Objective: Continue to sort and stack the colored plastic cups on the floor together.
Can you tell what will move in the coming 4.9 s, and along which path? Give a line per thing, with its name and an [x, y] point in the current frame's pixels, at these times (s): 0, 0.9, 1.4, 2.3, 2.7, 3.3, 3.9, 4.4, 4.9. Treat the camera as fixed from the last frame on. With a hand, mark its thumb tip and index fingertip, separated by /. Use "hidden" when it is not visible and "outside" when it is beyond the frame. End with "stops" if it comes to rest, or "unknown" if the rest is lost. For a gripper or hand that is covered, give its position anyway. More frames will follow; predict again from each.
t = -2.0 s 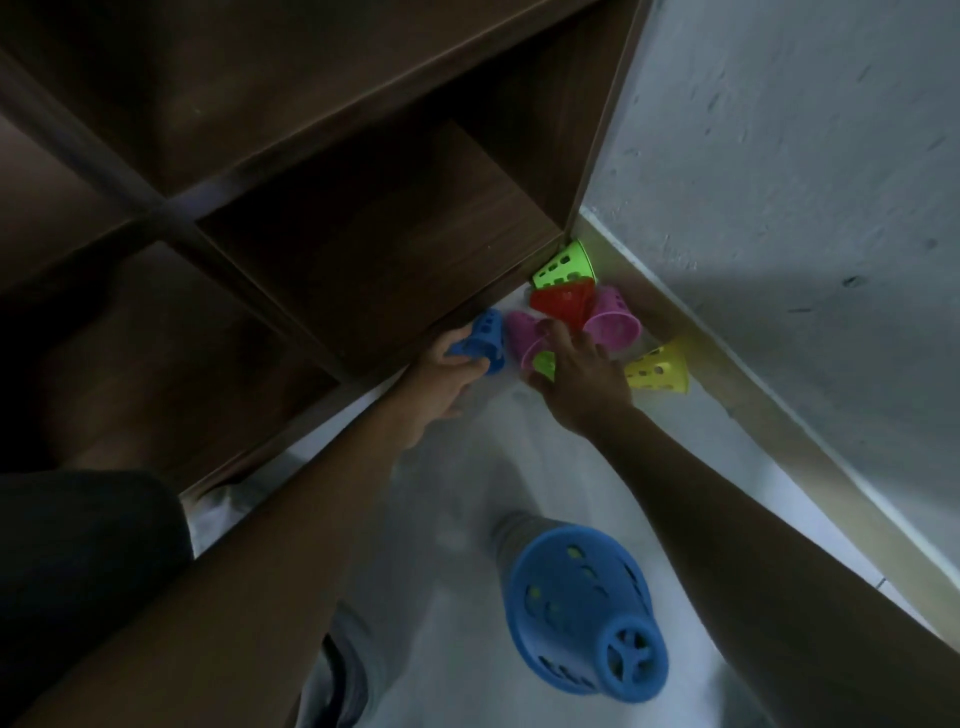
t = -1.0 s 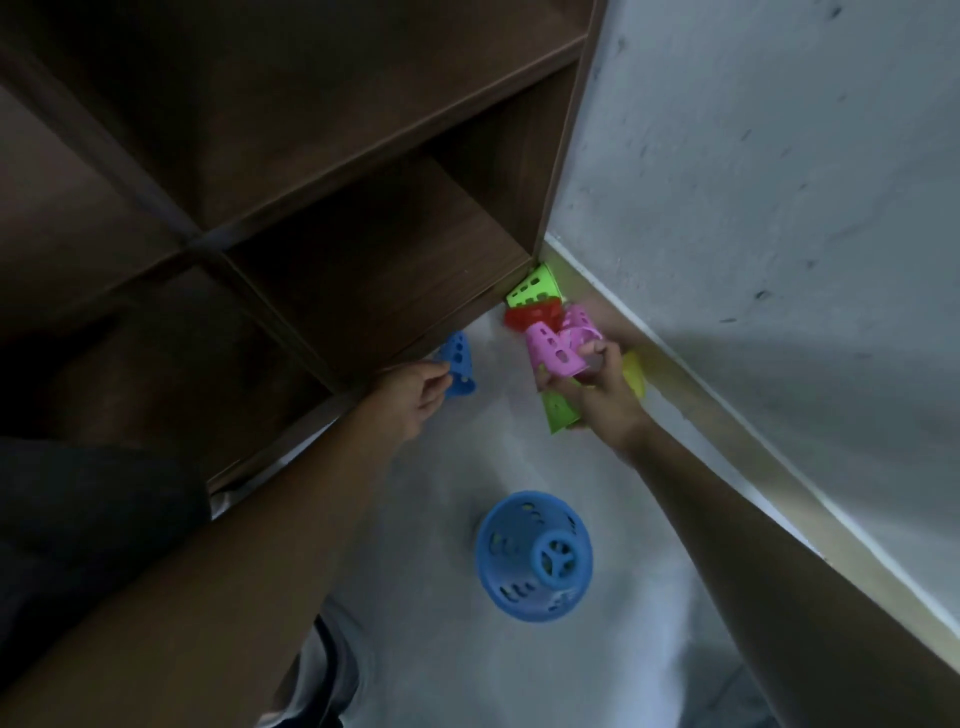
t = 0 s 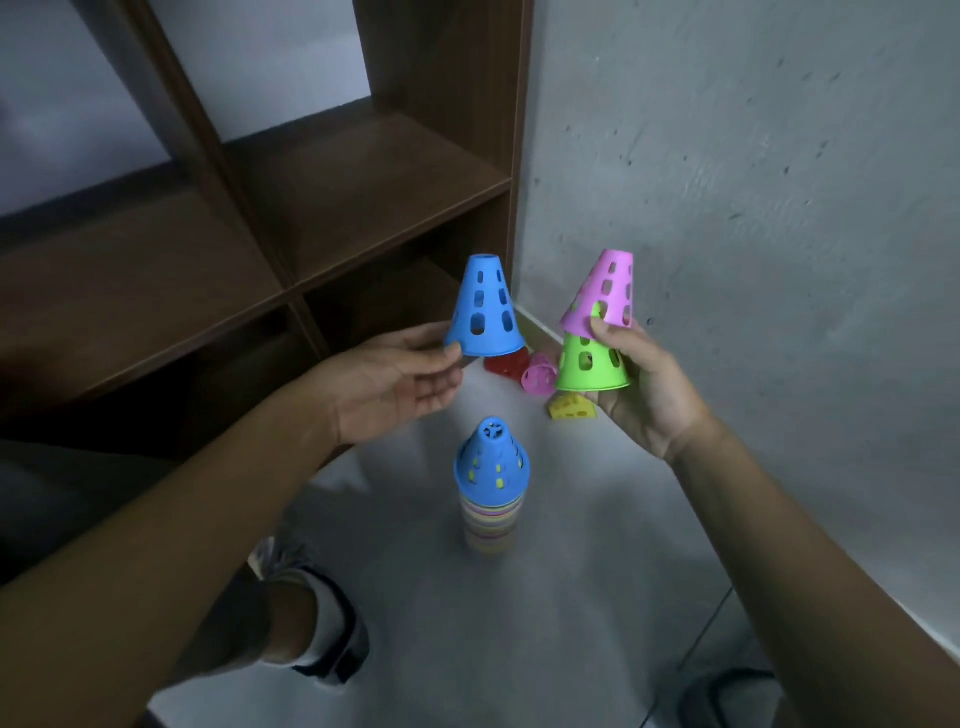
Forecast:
blue perforated cone cup: [485, 311] [494, 453] [492, 475] hidden hidden hidden hidden hidden hidden
pink perforated cone cup: [603, 293] [539, 281] [481, 368] [503, 449] stops
green perforated cone cup: [591, 360] [528, 366] [485, 445] hidden hidden hidden hidden hidden hidden
yellow perforated cone cup: [571, 407] [571, 407] [571, 407] [571, 407] [571, 407] [571, 407] [562, 405] [552, 405] [558, 421]
left hand: [463, 355]/[480, 330] [475, 496]/[473, 441] [437, 489]/[437, 440] [441, 462]/[439, 432] [455, 415]/[453, 393] [485, 387]/[479, 361] [520, 379]/[523, 338] [515, 372]/[530, 349] [505, 390]/[505, 373]
right hand: [586, 326]/[575, 321] [510, 334]/[517, 308] [458, 425]/[482, 377] [480, 496]/[498, 432] [570, 408]/[545, 415] [574, 401]/[584, 391] [553, 382]/[556, 366] [556, 380]/[553, 378] [561, 387]/[558, 398]

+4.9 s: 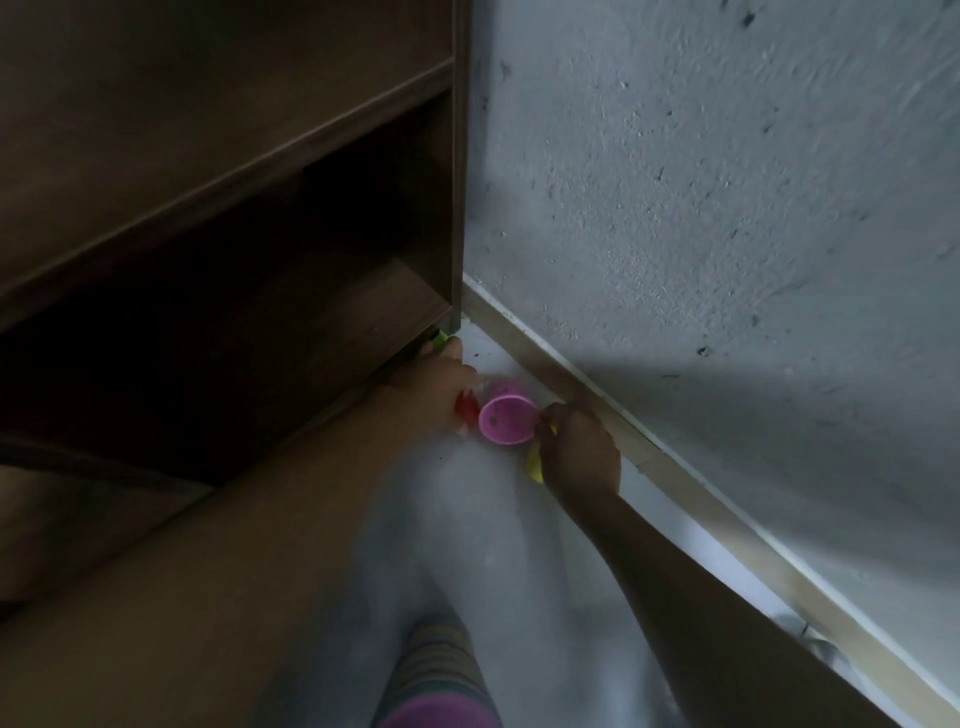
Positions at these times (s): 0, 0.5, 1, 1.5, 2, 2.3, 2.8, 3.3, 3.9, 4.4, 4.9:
pink perforated cone cup: [507, 414] [526, 441] [567, 559] hidden hidden hidden hidden hidden hidden hidden hidden
yellow perforated cone cup: [538, 458] [568, 500] [658, 642] hidden hidden hidden outside outside hidden hidden outside
green perforated cone cup: [439, 342] [445, 391] [415, 435] outside hidden hidden hidden hidden hidden hidden outside
red perforated cone cup: [466, 408] [418, 467] [356, 545] outside hidden hidden outside outside outside outside outside
left hand: [462, 421]/[460, 398] [455, 427]/[431, 399] [432, 481]/[380, 493] unknown
right hand: [544, 417]/[539, 430] [563, 453]/[564, 461] [621, 555]/[641, 590] outside outside outside outside outside unknown

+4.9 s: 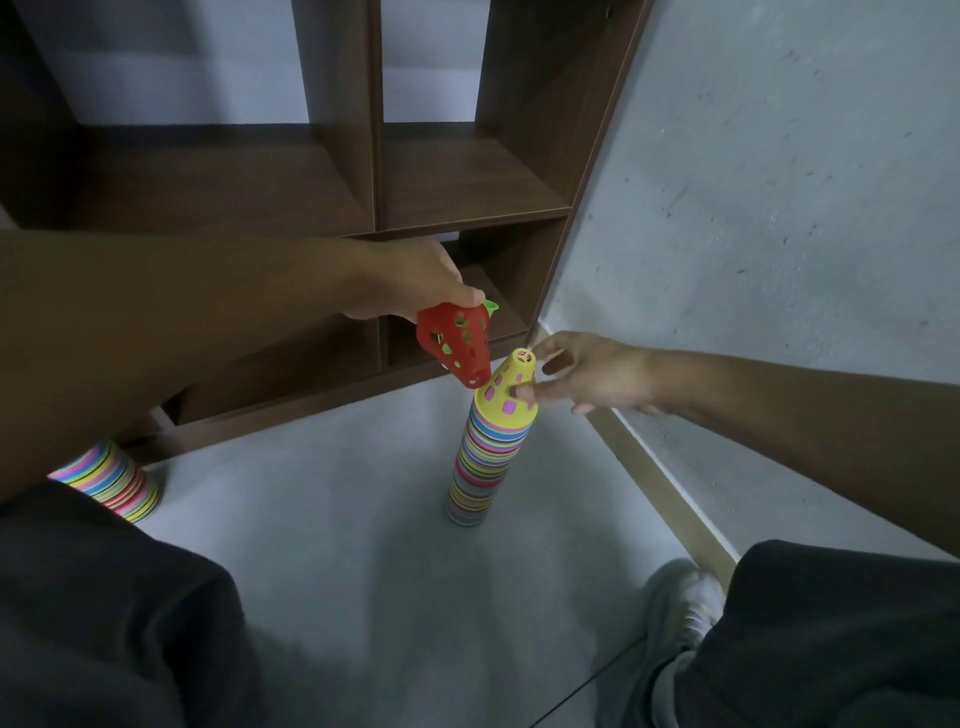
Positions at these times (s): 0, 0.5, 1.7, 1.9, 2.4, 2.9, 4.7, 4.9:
green perforated cone cup: [489, 309] [524, 295] [538, 356] [519, 378] [512, 392] [512, 392] hidden hidden
red perforated cone cup: [456, 341] [491, 283] [491, 262] [498, 267] [531, 287] [529, 331] [412, 355] [409, 355]
multicolored stack of cone cups: [485, 455] [485, 455] [485, 455] [485, 455] [485, 455] [485, 455] [440, 427] [437, 424]
left hand: [487, 293]/[466, 302] [506, 235]/[506, 254] [471, 235]/[467, 241] [472, 251]/[470, 254] [497, 299]/[499, 290] [505, 349]/[501, 318] [401, 378]/[415, 340] [407, 372]/[412, 336]
right hand: [515, 394]/[525, 362] [522, 336]/[540, 257] [539, 343]/[559, 339] [523, 369]/[543, 362] [549, 276]/[559, 267] [534, 317]/[553, 300] [468, 542]/[491, 498] [458, 507]/[469, 495]

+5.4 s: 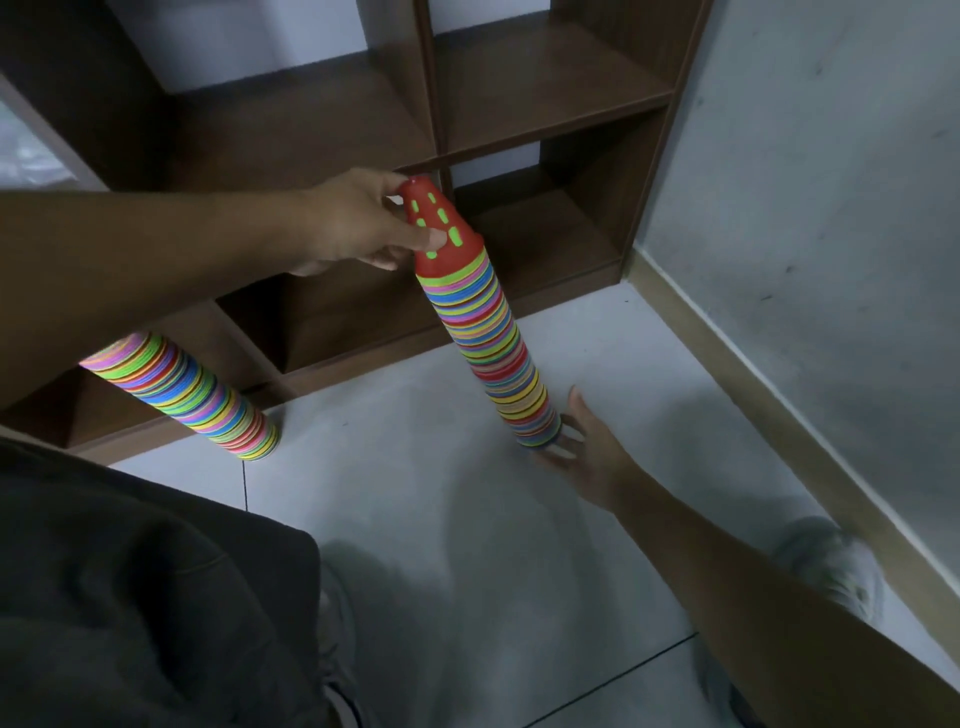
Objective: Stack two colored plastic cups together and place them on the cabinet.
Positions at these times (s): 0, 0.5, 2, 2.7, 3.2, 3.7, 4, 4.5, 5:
red perforated cone cup: [438, 228] outside hidden hidden outside outside outside outside outside
multicolored stack of cone cups: [486, 339] [328, 174] outside outside outside outside outside outside outside
multicolored stack of cone cups: [183, 392] [183, 392] [183, 392] [183, 392] [183, 392] [181, 393] [183, 392] [148, 405] [211, 409]
left hand: [444, 239]/[440, 210] outside unknown
right hand: [569, 390]/[546, 408] [508, 306]/[475, 338] outside/[76, 154] outside/[35, 207] outside/[44, 247] outside/[93, 246] [40, 196]/[120, 267] [154, 347]/[195, 389] [235, 373]/[243, 412]

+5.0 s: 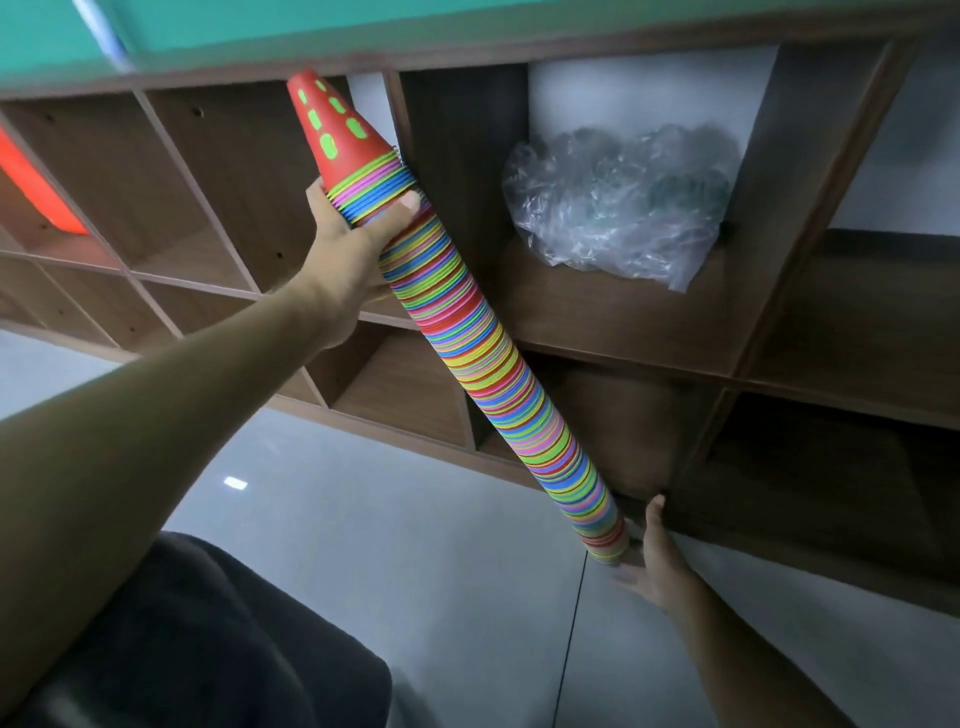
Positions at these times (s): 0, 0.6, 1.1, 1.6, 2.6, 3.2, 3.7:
red perforated cone cup: [334, 131] [344, 123] [335, 59] outside outside outside outside
multicolored stack of cone cups: [434, 288] [440, 280] [458, 251] [439, 108] outside outside outside
multicolored stack of cone cups: [562, 473] [559, 464] [576, 478] [774, 423] outside outside outside
left hand: [419, 203]/[361, 181] [442, 213]/[375, 182] [450, 164]/[384, 134] outside outside outside outside
right hand: [658, 496]/[622, 521] [606, 483]/[593, 499] [617, 523]/[605, 534] outside unknown

